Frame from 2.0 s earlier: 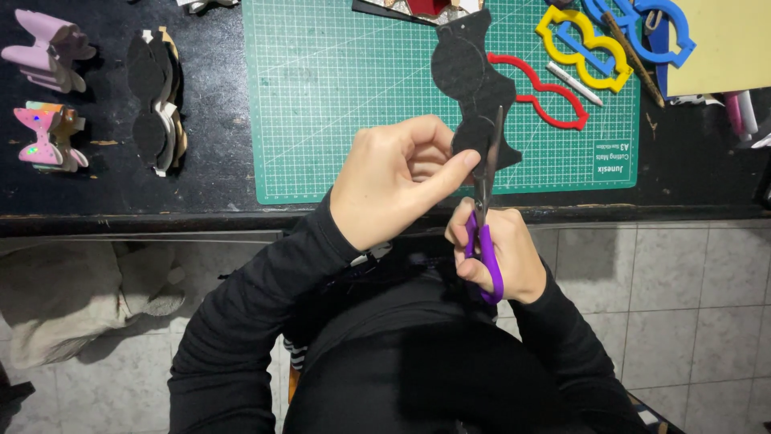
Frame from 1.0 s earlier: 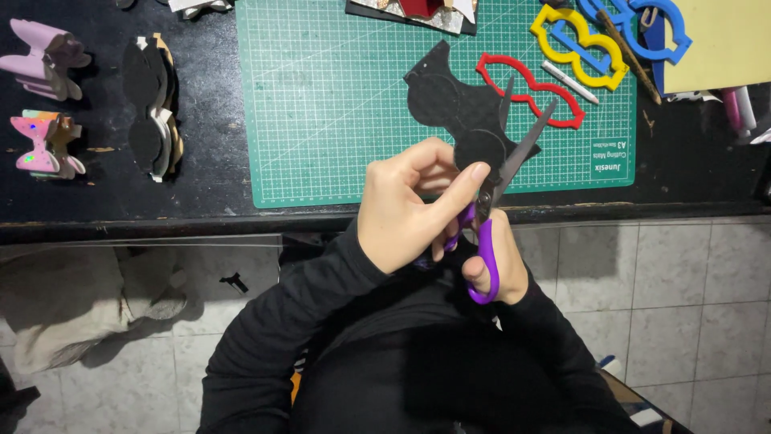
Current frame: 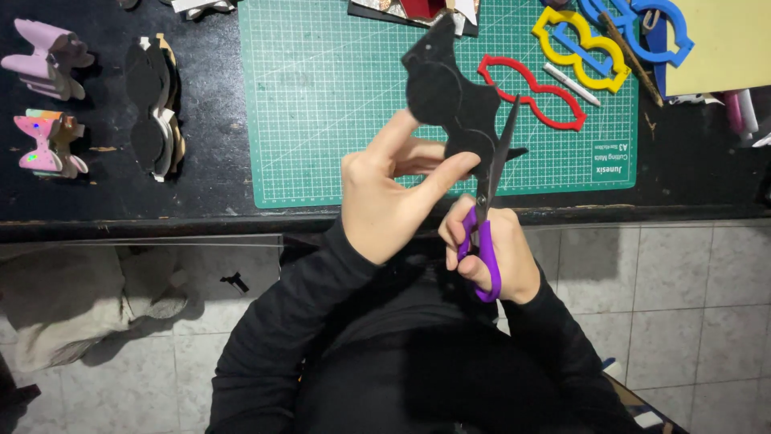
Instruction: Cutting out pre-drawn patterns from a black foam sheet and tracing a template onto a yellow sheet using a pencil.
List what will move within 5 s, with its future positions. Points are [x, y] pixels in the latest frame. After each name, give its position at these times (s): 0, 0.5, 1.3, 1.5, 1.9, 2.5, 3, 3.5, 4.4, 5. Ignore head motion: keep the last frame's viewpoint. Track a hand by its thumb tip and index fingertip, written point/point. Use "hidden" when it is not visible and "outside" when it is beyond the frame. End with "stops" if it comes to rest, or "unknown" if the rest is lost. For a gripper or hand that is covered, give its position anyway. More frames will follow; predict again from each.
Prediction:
purple-handled scissors: [484, 205] [488, 205] [490, 202] [490, 202] [495, 208] [494, 209] [498, 212] [504, 213] [504, 212] [486, 213]
black foam bow shape: [455, 111] [468, 115] [481, 118] [484, 118] [487, 126] [491, 140] [494, 146] [499, 149] [501, 152] [492, 149]
left hand: [468, 161]/[448, 109] [473, 168]/[450, 72] [474, 170]/[451, 59] [471, 169]/[451, 52] [471, 173]/[461, 51] [475, 176]/[477, 60] [472, 181]/[493, 68] [477, 184]/[502, 74] [485, 166]/[491, 103] [479, 160]/[472, 158]
right hand: [464, 269]/[466, 242] [481, 270]/[466, 238] [485, 272]/[468, 237] [484, 272]/[472, 241] [485, 273]/[483, 251] [492, 283]/[485, 250] [497, 288]/[495, 249] [501, 289]/[514, 255] [490, 294]/[500, 260] [468, 270]/[466, 246]

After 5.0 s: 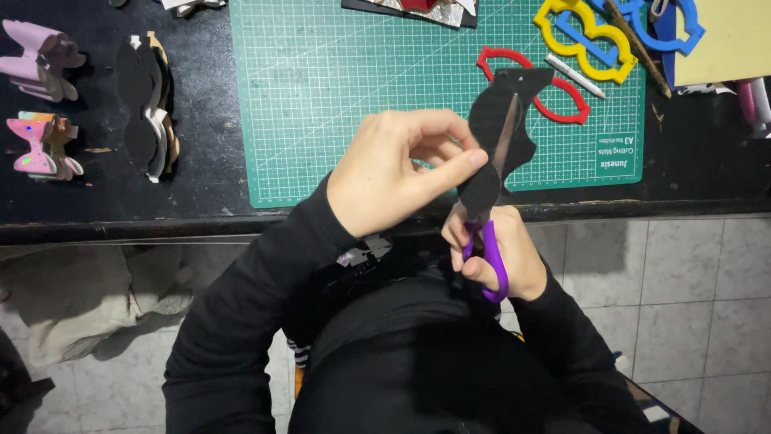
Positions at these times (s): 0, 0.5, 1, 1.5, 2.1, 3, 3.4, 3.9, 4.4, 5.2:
purple-handled scissors: [487, 212] [492, 235] [489, 234] [489, 230] [497, 245] [497, 207] [495, 207] [499, 241] [499, 246] [499, 202]
black foam bow shape: [492, 147] [493, 154] [493, 155] [491, 153] [499, 167] [509, 169] [502, 168] [497, 181] [487, 180] [485, 174]
left hand: [477, 159]/[471, 157] [481, 165]/[474, 168] [483, 163]/[475, 165] [488, 152]/[479, 145] [495, 156]/[484, 157] [496, 160]/[479, 173] [488, 156]/[477, 167] [485, 169]/[458, 178] [481, 169]/[455, 176] [481, 162]/[475, 159]
right hand: [466, 271]/[467, 246] [477, 271]/[450, 211] [468, 265]/[464, 234] [463, 263]/[472, 243] [478, 275]/[471, 233] [488, 265]/[437, 190] [492, 264]/[468, 236] [494, 275]/[456, 213] [490, 271]/[476, 243] [496, 275]/[466, 232]

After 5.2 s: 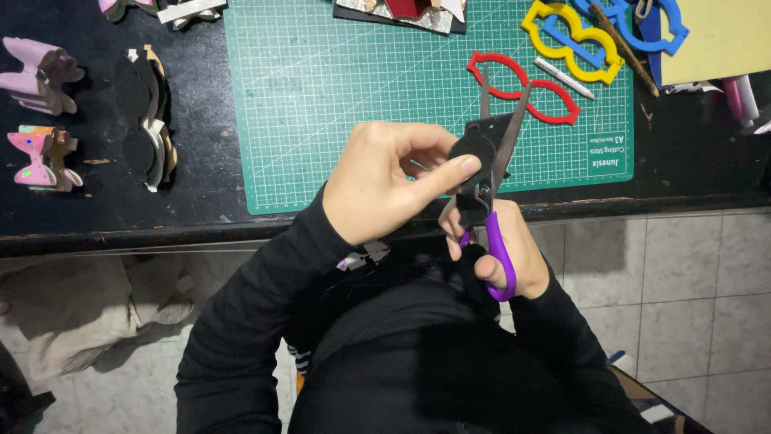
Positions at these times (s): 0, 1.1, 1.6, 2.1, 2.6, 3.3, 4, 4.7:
purple-handled scissors: [490, 203] [496, 203] [501, 211] [503, 214] [503, 216] [500, 214] [480, 226] [472, 195]
black foam bow shape: [475, 176] [472, 187] [467, 197] [465, 206] [462, 206] [467, 207] [466, 215] [449, 200]
left hand: [470, 163]/[465, 161] [473, 168]/[467, 166] [472, 173]/[460, 174] [474, 172]/[466, 174] [473, 180]/[462, 182] [474, 173]/[470, 172] [467, 176]/[464, 179] [442, 165]/[444, 168]
right hand: [487, 275]/[459, 233] [497, 275]/[466, 243] [501, 279]/[490, 252] [513, 288]/[497, 255] [516, 293]/[502, 254] [500, 288]/[498, 258] [465, 276]/[443, 249] [443, 242]/[448, 230]

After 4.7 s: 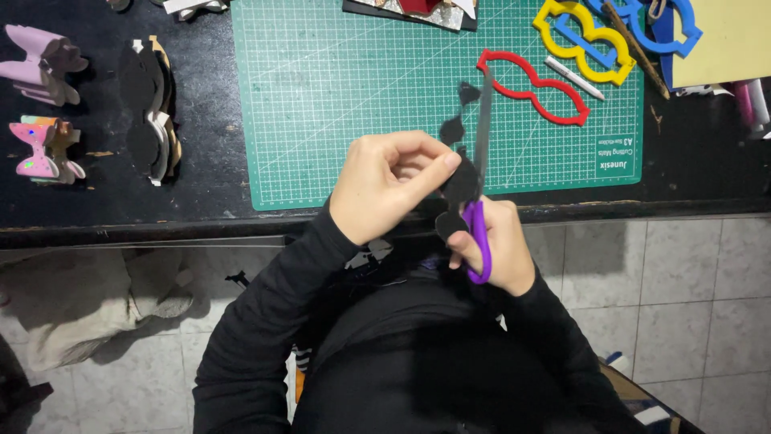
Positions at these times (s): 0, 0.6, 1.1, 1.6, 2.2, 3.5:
purple-handled scissors: [478, 193] [540, 170] [531, 150] [540, 138] [547, 143] [559, 164]
black foam bow shape: [457, 197] [439, 185] [358, 199] [109, 118] [152, 110] [152, 110]
left hand: [451, 161]/[452, 164] [430, 150]/[436, 145] [347, 165]/[354, 150] [64, 52]/[77, 44] [163, 100]/[83, 58] [392, 249]/[419, 223]
right hand: [450, 239]/[454, 227] [535, 215]/[510, 209] [482, 183]/[500, 186] [486, 175]/[497, 177] [492, 168]/[500, 165] [560, 196]/[581, 152]

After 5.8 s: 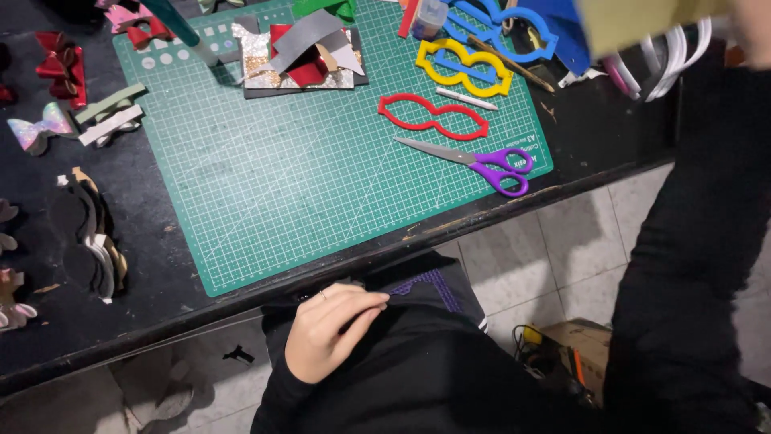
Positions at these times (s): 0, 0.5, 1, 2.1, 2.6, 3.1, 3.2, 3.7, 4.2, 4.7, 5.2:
left hand: [379, 309]/[381, 293] [239, 273]/[273, 217] [305, 300]/[262, 266] [347, 288]/[325, 253] stops

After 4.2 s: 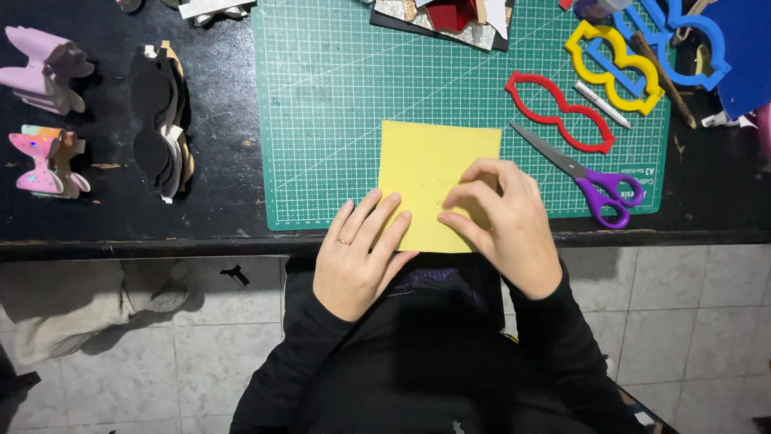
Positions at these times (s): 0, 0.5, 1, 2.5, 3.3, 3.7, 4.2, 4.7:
right hand: [442, 221]/[452, 195] [423, 230]/[436, 192] [427, 234]/[444, 195] [433, 232]/[452, 178] [430, 236]/[455, 189] [430, 236]/[453, 187] [433, 238]/[454, 193] [435, 242]/[458, 205]

